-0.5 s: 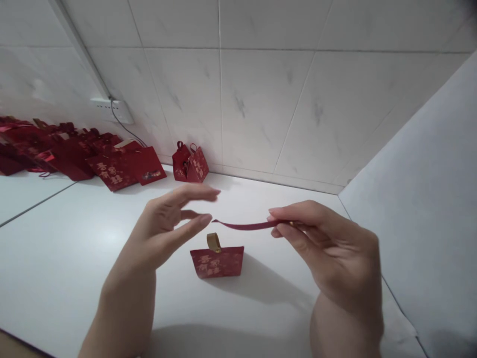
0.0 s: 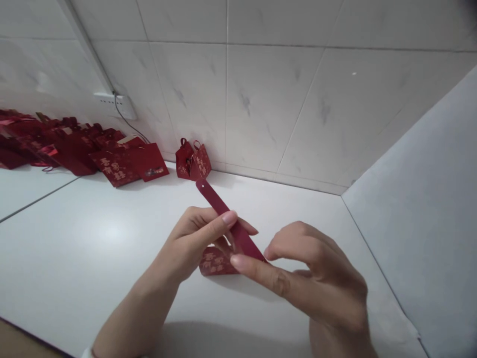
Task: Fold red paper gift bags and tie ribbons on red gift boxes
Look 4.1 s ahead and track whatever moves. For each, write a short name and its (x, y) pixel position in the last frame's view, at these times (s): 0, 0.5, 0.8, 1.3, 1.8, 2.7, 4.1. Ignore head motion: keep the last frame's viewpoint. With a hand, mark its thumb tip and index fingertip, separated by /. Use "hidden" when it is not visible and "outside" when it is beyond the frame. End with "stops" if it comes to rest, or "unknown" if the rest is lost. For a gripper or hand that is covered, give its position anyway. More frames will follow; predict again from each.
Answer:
red leather strap: (233, 223) (226, 235) (227, 235) (226, 224) (206, 226) (202, 252) (209, 262)
left hand: (242, 216)/(255, 235) (236, 216)/(248, 244) (239, 217)/(252, 245) (254, 252)/(259, 255) (255, 249)/(252, 246) (253, 239)/(252, 234) (251, 232)/(251, 228)

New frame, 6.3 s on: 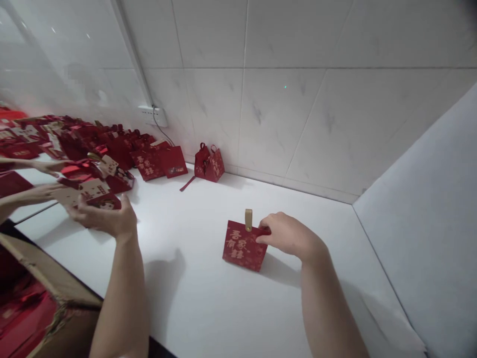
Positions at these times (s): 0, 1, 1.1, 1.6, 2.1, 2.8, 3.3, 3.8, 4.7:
small red gift bag with cartoon couple: (93, 196) (207, 211) (215, 213) (246, 210) (244, 207) (259, 211) (278, 208) (254, 190) (223, 167)
red ribbon box with red cord: (119, 180) (119, 180) (119, 180) (119, 180) (144, 193) (243, 198) (252, 202) (243, 220) (249, 216)
red ribbon box with gold cord: (78, 175) (78, 175) (78, 175) (109, 189) (120, 188) (222, 193) (228, 197) (214, 210) (211, 203)
right hand: (261, 239)/(264, 242) (263, 232)/(258, 223) (263, 230)/(259, 222) (255, 207)/(252, 200) (248, 196)/(247, 187) (262, 203)/(257, 188) (273, 212)/(291, 186) unknown

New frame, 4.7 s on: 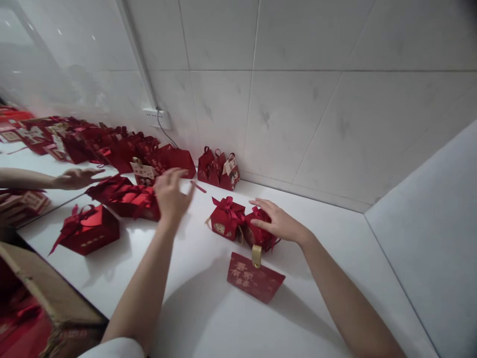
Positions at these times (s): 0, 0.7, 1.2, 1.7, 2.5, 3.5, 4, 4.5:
red ribbon box with red cord: (260, 230) (253, 229) (248, 226) (257, 226) (328, 245) (322, 252) (313, 252) (325, 248)
red ribbon box with gold cord: (227, 219) (227, 219) (227, 219) (226, 221) (294, 240) (293, 243) (286, 237) (286, 237)
red ribbon box with round gold emblem: (147, 203) (147, 203) (189, 214) (199, 215) (261, 227) (261, 227) (258, 222) (258, 222)
red ribbon box with gold lettering: (124, 200) (124, 200) (161, 211) (174, 212) (231, 222) (233, 217) (232, 211) (232, 211)
red ribbon box with gold lettering: (89, 230) (106, 216) (135, 214) (146, 217) (199, 216) (207, 209) (207, 203) (207, 203)
red ribbon box with ornate gold emblem: (103, 191) (103, 191) (103, 191) (103, 191) (201, 192) (185, 201) (181, 201) (187, 199)
large red wedding bag with window: hidden hidden hidden hidden (123, 212) (123, 212) (123, 212) (136, 210)
left hand: (197, 185)/(188, 176) (135, 196)/(114, 198) (132, 184)/(115, 184) (156, 199)/(150, 199) (206, 189)/(189, 173) (198, 196)/(186, 186) (180, 187)/(171, 179) (136, 206)/(121, 211)
right hand: (253, 219)/(249, 202) (245, 235)/(235, 210) (241, 228)/(235, 209) (253, 236)/(253, 202) (317, 244)/(314, 215) (305, 255)/(312, 219) (299, 238)/(309, 214) (295, 260)/(288, 231)

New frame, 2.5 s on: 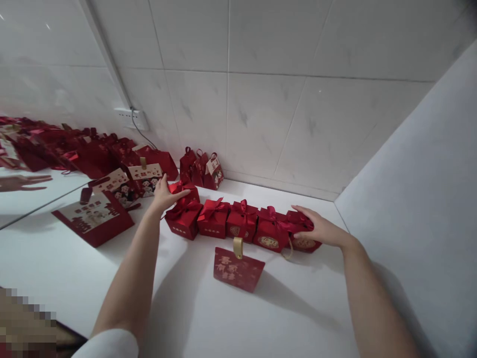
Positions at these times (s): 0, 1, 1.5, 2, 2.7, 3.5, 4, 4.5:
red gift bag with gold handle: (238, 270) (238, 270) (238, 270) (238, 270) (307, 173) (220, 174) (228, 173) (228, 173)
red ribbon box with red cord: (304, 234) (300, 241) (292, 241) (298, 235) (298, 235) (298, 235) (298, 235) hidden
red ribbon box with gold cord: (271, 231) (271, 234) (262, 228) (262, 228) (262, 228) (262, 228) (262, 228) hidden
red ribbon box with gold lettering: (213, 220) (215, 215) (213, 209) stops
red ribbon box with gold lettering: (183, 219) (190, 211) (190, 202) stops
red ribbon box with ornate gold emblem: (183, 194) (165, 204) (160, 204) (171, 197) stops
large red wedding bag with window: (95, 217) (95, 217) (95, 217) (112, 218) (116, 200) (162, 231) (196, 258) (322, 167)
left hand: (189, 191)/(170, 176) (181, 199)/(168, 189) (161, 191)/(151, 182) (112, 214)/(95, 220) (126, 164)/(134, 163) (183, 179)/(183, 193) (195, 183)/(211, 205) (253, 245)/(262, 217)
right hand: (294, 234)/(291, 208) (285, 245)/(290, 212) (279, 230)/(287, 207) (272, 248)/(267, 223) (316, 166)/(316, 168) (220, 169)/(222, 172) (239, 246)/(223, 229) (287, 221)/(283, 189)

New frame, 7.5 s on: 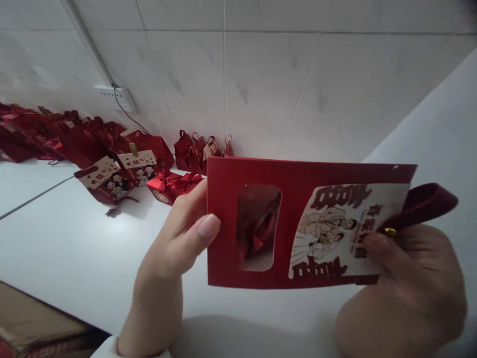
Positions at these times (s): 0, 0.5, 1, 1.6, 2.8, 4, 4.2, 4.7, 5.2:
red ribbon box with red cord: (307, 223) (307, 223) (307, 223) (307, 223) hidden (273, 250) (273, 278) (266, 281) (266, 281)
red ribbon box with gold cord: (261, 216) (261, 216) (261, 216) (261, 216) (269, 202) (271, 194) stops
large red wedding bag with window: hidden (326, 219) (298, 211) (240, 166) (250, 159) stops

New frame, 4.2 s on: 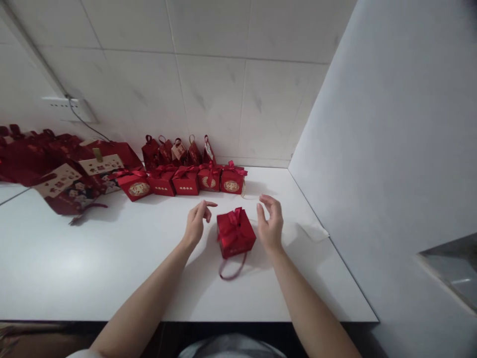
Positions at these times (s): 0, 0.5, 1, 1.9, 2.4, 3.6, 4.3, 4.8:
red ribbon box with red cord: (236, 233) (231, 236) (231, 237) (233, 227) (233, 228) (226, 226) (224, 224) (227, 220)
left hand: (206, 203)/(217, 207) (225, 229)/(229, 209) (221, 220)/(222, 219) (222, 222)/(226, 222) (218, 220)/(224, 214) (217, 219)/(205, 227) (213, 215)/(204, 224) (227, 218)/(228, 215)
right hand: (259, 207)/(259, 202) (253, 216)/(254, 226) (249, 219)/(243, 216) (233, 246)/(225, 247) (261, 261)/(249, 252) (235, 217)/(246, 229) (234, 206)/(237, 214) (237, 219)/(244, 220)

